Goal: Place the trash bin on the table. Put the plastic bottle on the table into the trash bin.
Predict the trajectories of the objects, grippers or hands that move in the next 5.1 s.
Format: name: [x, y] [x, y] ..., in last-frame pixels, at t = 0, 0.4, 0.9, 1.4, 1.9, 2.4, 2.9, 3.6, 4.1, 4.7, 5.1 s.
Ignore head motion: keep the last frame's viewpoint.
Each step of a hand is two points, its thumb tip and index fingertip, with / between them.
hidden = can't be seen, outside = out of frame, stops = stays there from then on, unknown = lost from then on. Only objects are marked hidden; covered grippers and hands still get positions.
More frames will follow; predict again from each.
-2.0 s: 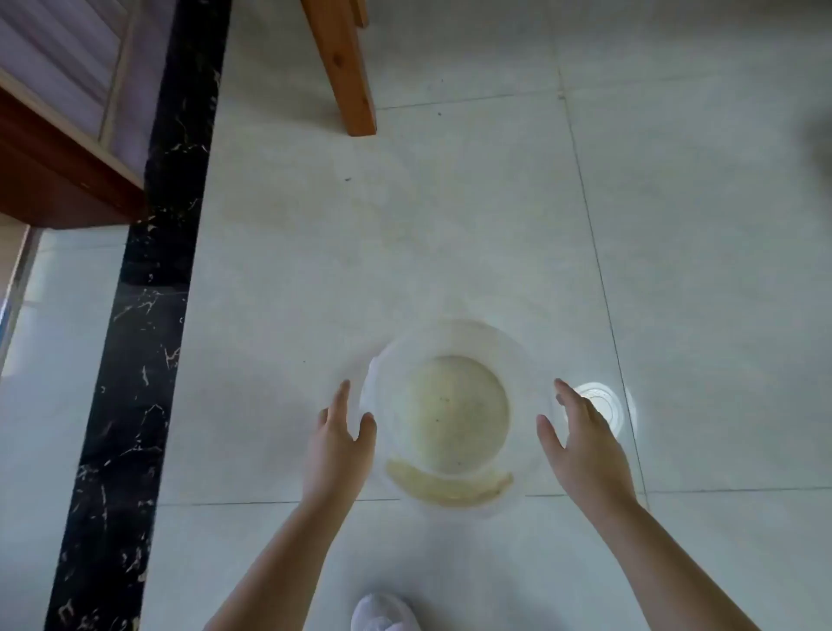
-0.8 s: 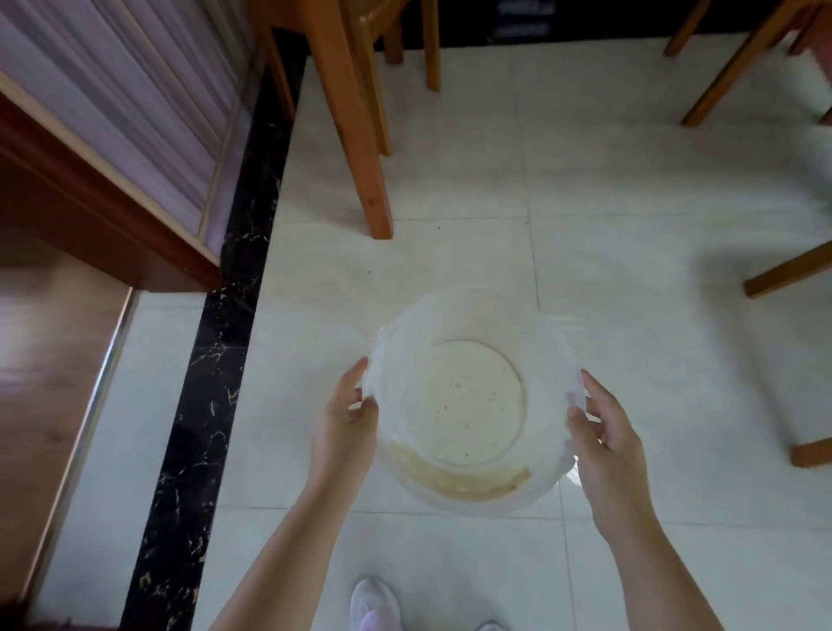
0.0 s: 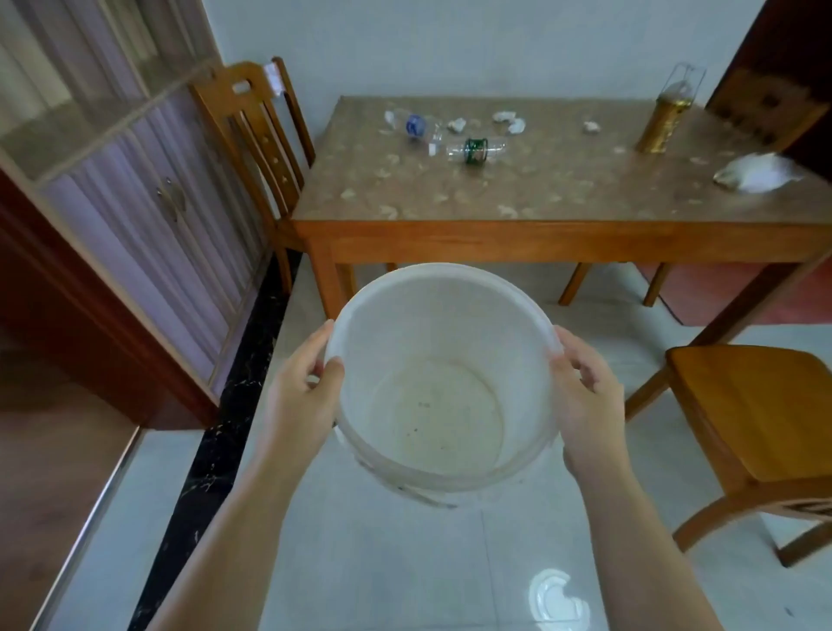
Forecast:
translucent plastic bucket: [445, 381] [514, 325] [614, 293] [465, 212] [323, 138] [400, 91] [404, 62] [383, 58] [391, 48] [380, 63] [377, 67]
left hand: [336, 357]/[344, 312] [334, 264]/[332, 192] [331, 135]/[343, 69] [304, 174]/[297, 110] [231, 126]/[228, 76] [333, 66]/[331, 32] [348, 43]/[347, 14] [338, 40]/[339, 18] [350, 36]/[353, 12] [343, 48]/[339, 25] [340, 51]/[334, 30]
right hand: [552, 340]/[546, 320] [703, 260]/[710, 218] outside [646, 142]/[640, 89] [432, 101]/[418, 71] [478, 68]/[476, 54] [464, 55]/[460, 36] [432, 57]/[431, 44] [452, 94]/[454, 90] [457, 148]/[458, 143] [455, 149]/[455, 140]

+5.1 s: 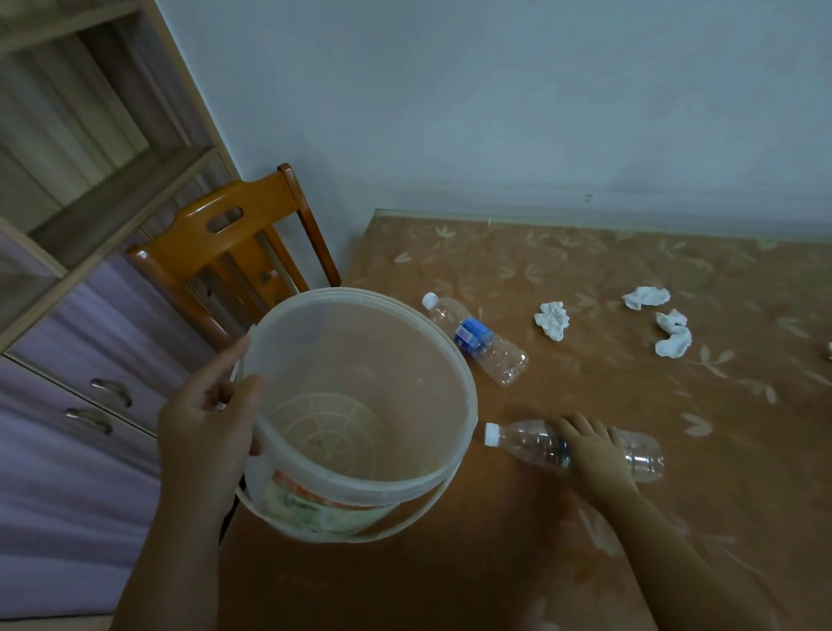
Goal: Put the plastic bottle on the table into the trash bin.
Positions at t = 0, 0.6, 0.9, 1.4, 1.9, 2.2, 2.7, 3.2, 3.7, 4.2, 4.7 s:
translucent plastic bucket: [354, 411] [365, 413] [376, 418] [396, 439] [379, 482] [374, 494] [367, 451] [319, 409] [350, 366] [349, 361] [350, 370]
green-label plastic bottle: [572, 448] [580, 410] [585, 380] [508, 382] [471, 411] [483, 452] [454, 436] [395, 378] stops
left hand: [260, 379]/[246, 330] [274, 372]/[268, 325] [279, 368]/[275, 319] [314, 370]/[313, 319] [340, 396]/[322, 338] [332, 408]/[325, 353] [306, 375]/[293, 329] [244, 352]/[229, 305] [279, 326]/[262, 283] [277, 333]/[263, 291] [279, 336]/[271, 297]
right hand: [541, 452]/[545, 414] [551, 432]/[577, 374] [553, 414]/[587, 339] [464, 422]/[476, 337] [401, 445]/[414, 378] [394, 447]/[404, 395] [389, 416]/[393, 360] [472, 365]/[476, 336] [506, 362]/[521, 330] [494, 373]/[514, 339] [500, 379]/[522, 346]

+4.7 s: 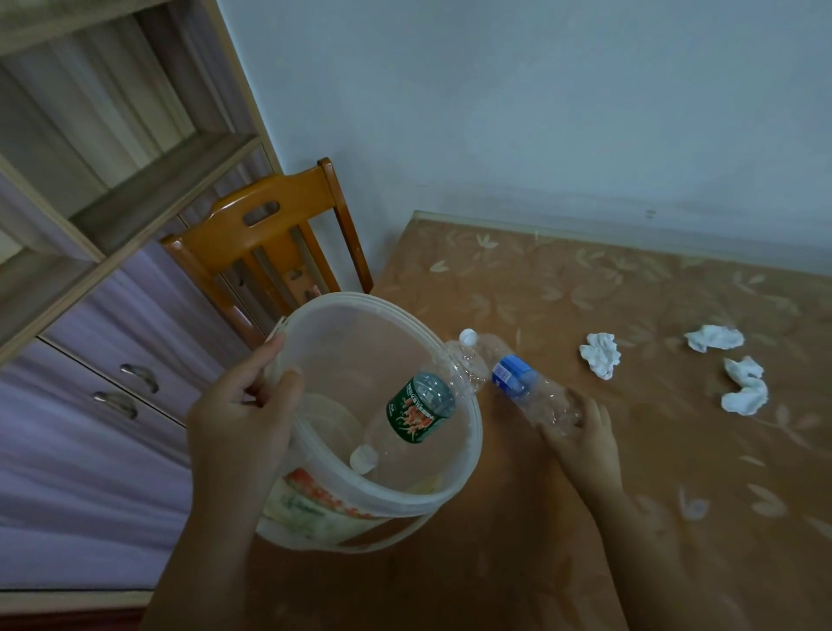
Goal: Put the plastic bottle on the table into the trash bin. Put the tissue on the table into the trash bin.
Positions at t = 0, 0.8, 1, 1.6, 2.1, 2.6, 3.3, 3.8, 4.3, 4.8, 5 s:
translucent plastic bucket: [370, 419] [373, 487] [371, 501] [375, 545] [414, 568] [425, 565] [187, 584] outside [57, 445] [176, 338] [213, 291]
blue-label plastic bottle: [517, 379] [531, 363] [512, 379] [456, 434] [478, 486] [479, 483] [488, 299] stops
left hand: [294, 371]/[288, 331] [286, 412]/[289, 365] [285, 412]/[290, 375] [303, 433]/[304, 394] [332, 450]/[335, 414] [332, 462]/[333, 431] [61, 558]/[18, 538] outside outside [129, 308]/[114, 285] [181, 258]/[177, 235]
right hand: [537, 422]/[565, 386] [598, 428]/[649, 382] [593, 447]/[637, 391] [546, 459]/[571, 394] [527, 458]/[546, 395] [530, 446]/[546, 388] [319, 558]/[342, 502] [93, 585]/[90, 546] [168, 435]/[167, 402] [246, 354]/[273, 329] [271, 313]/[292, 292]

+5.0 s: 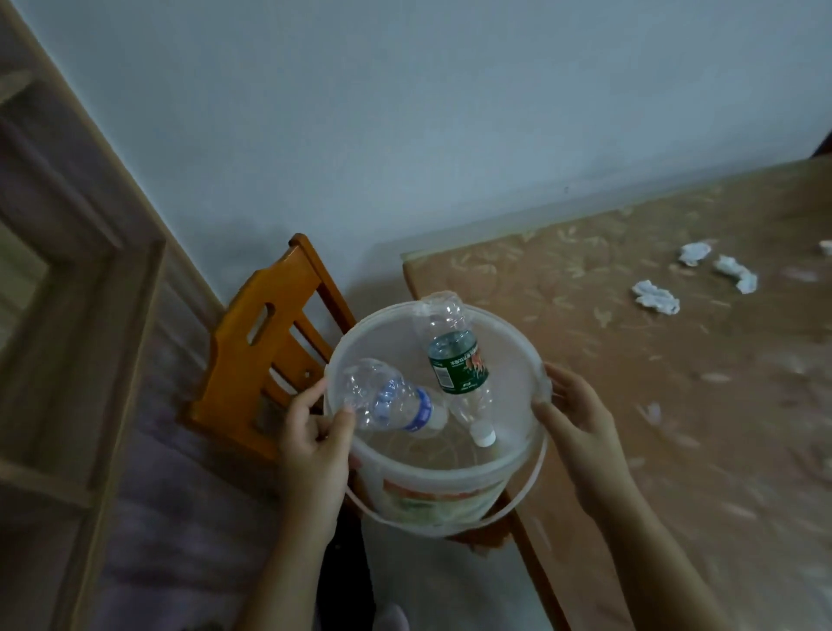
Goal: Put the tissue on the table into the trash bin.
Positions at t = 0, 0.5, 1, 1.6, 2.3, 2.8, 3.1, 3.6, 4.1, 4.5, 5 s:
translucent plastic bucket: [435, 415] [413, 340] [487, 278] [555, 224] [568, 212] [565, 213] [563, 217] [555, 227] [537, 246] [544, 297] [675, 443]
crumpled white tissue: [657, 298] [657, 298] [657, 298] [657, 298] [653, 294] [649, 301] [653, 302] [673, 241] [589, 231] outside outside
left hand: [348, 405]/[337, 377] [351, 314]/[341, 287] [433, 246]/[426, 220] [501, 200]/[502, 177] [515, 190]/[520, 163] [512, 188]/[514, 163] [509, 190]/[513, 164] [499, 199]/[503, 171] [486, 214]/[488, 189] [492, 258]/[498, 229] [600, 343]/[622, 313]
right hand: [530, 395]/[536, 361] [502, 343]/[515, 317] [565, 284]/[578, 268] [634, 235]/[642, 232] [657, 302]/[677, 294] [659, 307]/[660, 305] [666, 308]/[664, 305] [688, 254]/[691, 247] [611, 247]/[610, 233] [651, 340]/[662, 328] outside

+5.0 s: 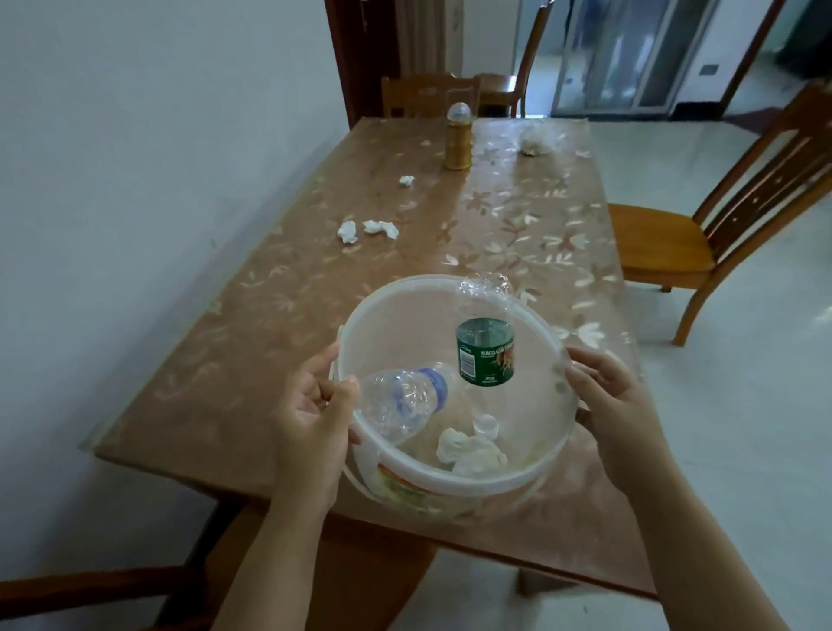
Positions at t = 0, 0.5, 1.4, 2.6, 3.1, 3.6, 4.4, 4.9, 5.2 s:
translucent plastic bucket: [455, 396] [747, 463] [772, 313] [625, 154] [539, 147] [493, 145] [431, 180] [442, 181] [449, 181]
left hand: [353, 378]/[345, 344] [609, 411]/[625, 383] [680, 292]/[691, 267] [570, 164]/[571, 141] [507, 160]/[503, 139] [494, 166]/[484, 143] [437, 193]/[424, 177] unknown
right hand: [564, 368]/[555, 349] outside outside/[830, 278] [656, 122]/[654, 114] [545, 121]/[542, 113] [478, 124]/[471, 120] [397, 202]/[386, 204] [394, 238]/[383, 235] [403, 233]/[401, 233]

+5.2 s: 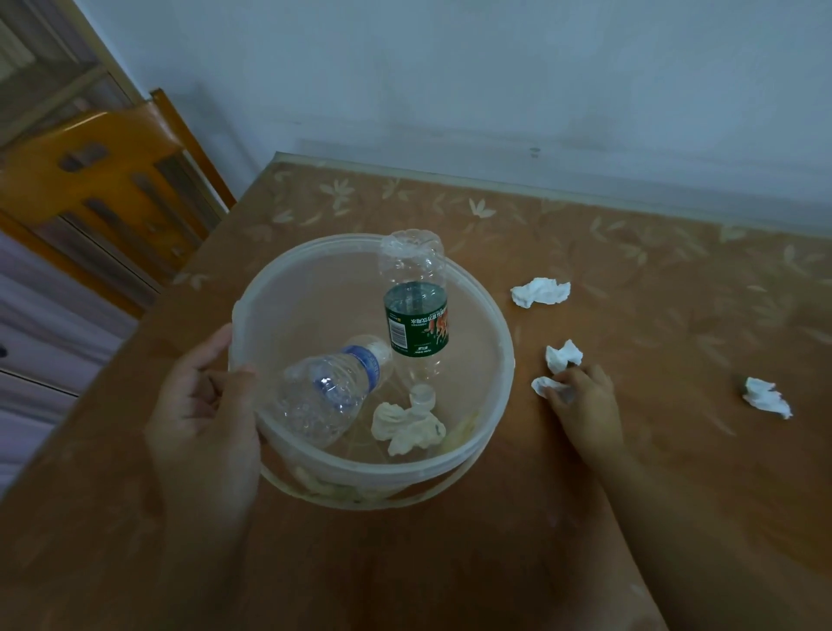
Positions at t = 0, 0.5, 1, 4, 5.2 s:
translucent plastic bucket: [384, 418] [385, 450] [417, 563] [414, 358] outside
long twisted white tissue: [559, 370] [594, 374] [536, 418] [431, 440] [431, 440]
crumpled white tissue: [539, 293] [539, 293] [539, 293] [559, 357] outside
right hand: [542, 387]/[552, 385] [586, 404]/[604, 402] [554, 518]/[580, 548] [568, 371]/[567, 366] outside/[595, 622]

